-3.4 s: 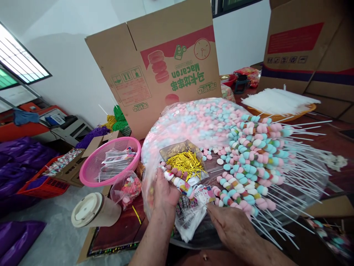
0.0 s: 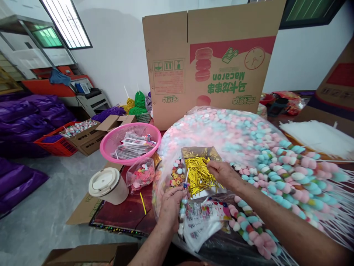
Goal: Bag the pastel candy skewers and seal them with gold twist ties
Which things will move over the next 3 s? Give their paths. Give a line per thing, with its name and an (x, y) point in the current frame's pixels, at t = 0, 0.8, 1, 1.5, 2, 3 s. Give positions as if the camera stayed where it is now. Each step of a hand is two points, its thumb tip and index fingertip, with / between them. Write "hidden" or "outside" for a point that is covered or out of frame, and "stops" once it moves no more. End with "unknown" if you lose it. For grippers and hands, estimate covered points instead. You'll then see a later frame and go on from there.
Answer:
pastel candy skewer: (183, 212) (190, 216) (193, 218) (199, 222) stops
clear printed candy bag: (183, 214) (190, 218) (192, 221) (198, 227) stops
gold twist tie: (206, 162) (193, 189) (199, 193) (204, 193) stops
left hand: (187, 191)/(185, 188) (195, 193)/(196, 199) (199, 197)/(198, 199) (205, 197)/(199, 191) (206, 192)/(202, 196) (208, 193)/(206, 194)
right hand: (209, 168)/(208, 175) (195, 193)/(189, 175) (199, 196)/(195, 187) (201, 196)/(211, 208) (206, 194)/(213, 205) (212, 202)/(205, 206)

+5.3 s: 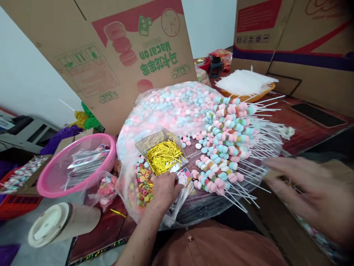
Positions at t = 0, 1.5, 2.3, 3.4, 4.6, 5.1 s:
clear printed candy bag: hidden (185, 183) (178, 179) (171, 171) (163, 176) (161, 165)
pastel candy skewer: hidden hidden hidden (193, 178) (171, 180) (172, 172)
left hand: (181, 185)/(176, 181) (188, 189)/(182, 185) (168, 184)/(172, 184) (169, 161)/(161, 154) (148, 154)/(159, 159) (163, 161)/(175, 165)

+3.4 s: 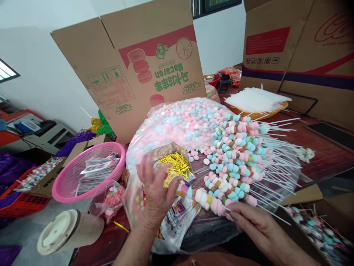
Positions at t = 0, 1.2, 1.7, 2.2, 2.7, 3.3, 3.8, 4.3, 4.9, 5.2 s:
clear printed candy bag: (180, 189) (171, 193) (170, 181) (169, 185) hidden hidden (175, 190) (163, 194) (161, 193) (164, 193)
pastel candy skewer: (202, 198) (179, 198) (181, 189) (177, 191) (170, 196) (168, 193) (175, 190) (164, 196) (162, 194) (165, 194)
left hand: (179, 178)/(171, 170) (158, 169)/(169, 174) (173, 177)/(184, 181) (174, 176)/(182, 183) unknown
right hand: (232, 214)/(228, 221) (204, 220)/(196, 223) (199, 212)/(198, 222) (197, 208)/(193, 215) (203, 213)/(194, 209) (197, 209)/(192, 211) (200, 206)/(195, 200) (196, 217)/(191, 222) (192, 221)/(193, 233) (189, 220)/(190, 234)

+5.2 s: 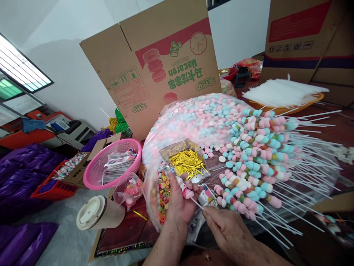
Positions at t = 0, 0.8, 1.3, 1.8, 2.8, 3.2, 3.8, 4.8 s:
clear printed candy bag: (181, 185) (187, 182) (183, 186) (191, 189) (192, 206) (190, 203) (186, 218) (164, 216)
pastel candy skewer: (182, 186) (188, 183) (184, 187) (191, 189) (193, 204) (191, 201) (186, 216) (164, 214)
left hand: (171, 172)/(187, 176) (192, 192)/(191, 189) (189, 200)/(190, 200) (193, 201)/(191, 182) (193, 197)/(192, 212) (188, 191)/(190, 203) (193, 204)/(194, 217) (164, 198)/(169, 199)
right hand: (206, 211)/(207, 225) (216, 210)/(206, 201) (208, 214)/(201, 206) (213, 200)/(207, 200) (201, 189)/(212, 198) (194, 190)/(197, 191) (196, 193)/(193, 195) (185, 163)/(190, 169)

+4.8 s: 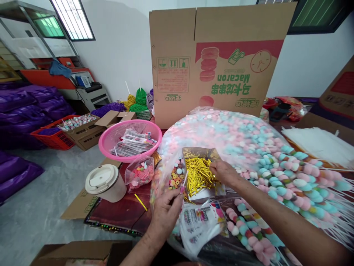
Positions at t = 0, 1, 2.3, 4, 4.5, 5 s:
clear printed candy bag: (178, 214) (203, 220) (206, 241) (191, 207) outside hidden
pastel candy skewer: (178, 212) (204, 217) (206, 238) (193, 207) outside hidden
gold twist tie: (209, 167) (230, 190) (209, 203) hidden hidden hidden
left hand: (183, 197)/(186, 199) (210, 194)/(209, 199) (213, 207)/(208, 210) unknown
right hand: (208, 170)/(210, 178) (229, 192)/(226, 198) (209, 205)/(219, 217) (207, 222)/(218, 229) (303, 226)/(288, 220) unknown

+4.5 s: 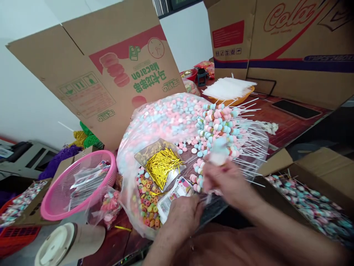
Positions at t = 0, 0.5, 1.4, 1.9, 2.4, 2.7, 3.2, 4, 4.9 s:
clear printed candy bag: hidden (175, 184) (180, 187) (188, 188) (176, 182) (177, 181) (181, 186) (171, 181) (153, 192)
pastel candy skewer: hidden hidden hidden hidden hidden (206, 172) (203, 182) (180, 183) (162, 196)
left hand: (195, 200)/(194, 204) (174, 189)/(173, 192) (183, 198)/(180, 200) (187, 196)/(186, 199) (168, 192)/(174, 190) (166, 192)/(172, 189) (173, 189)/(180, 190) (177, 188)/(160, 166) (137, 173)/(150, 176)

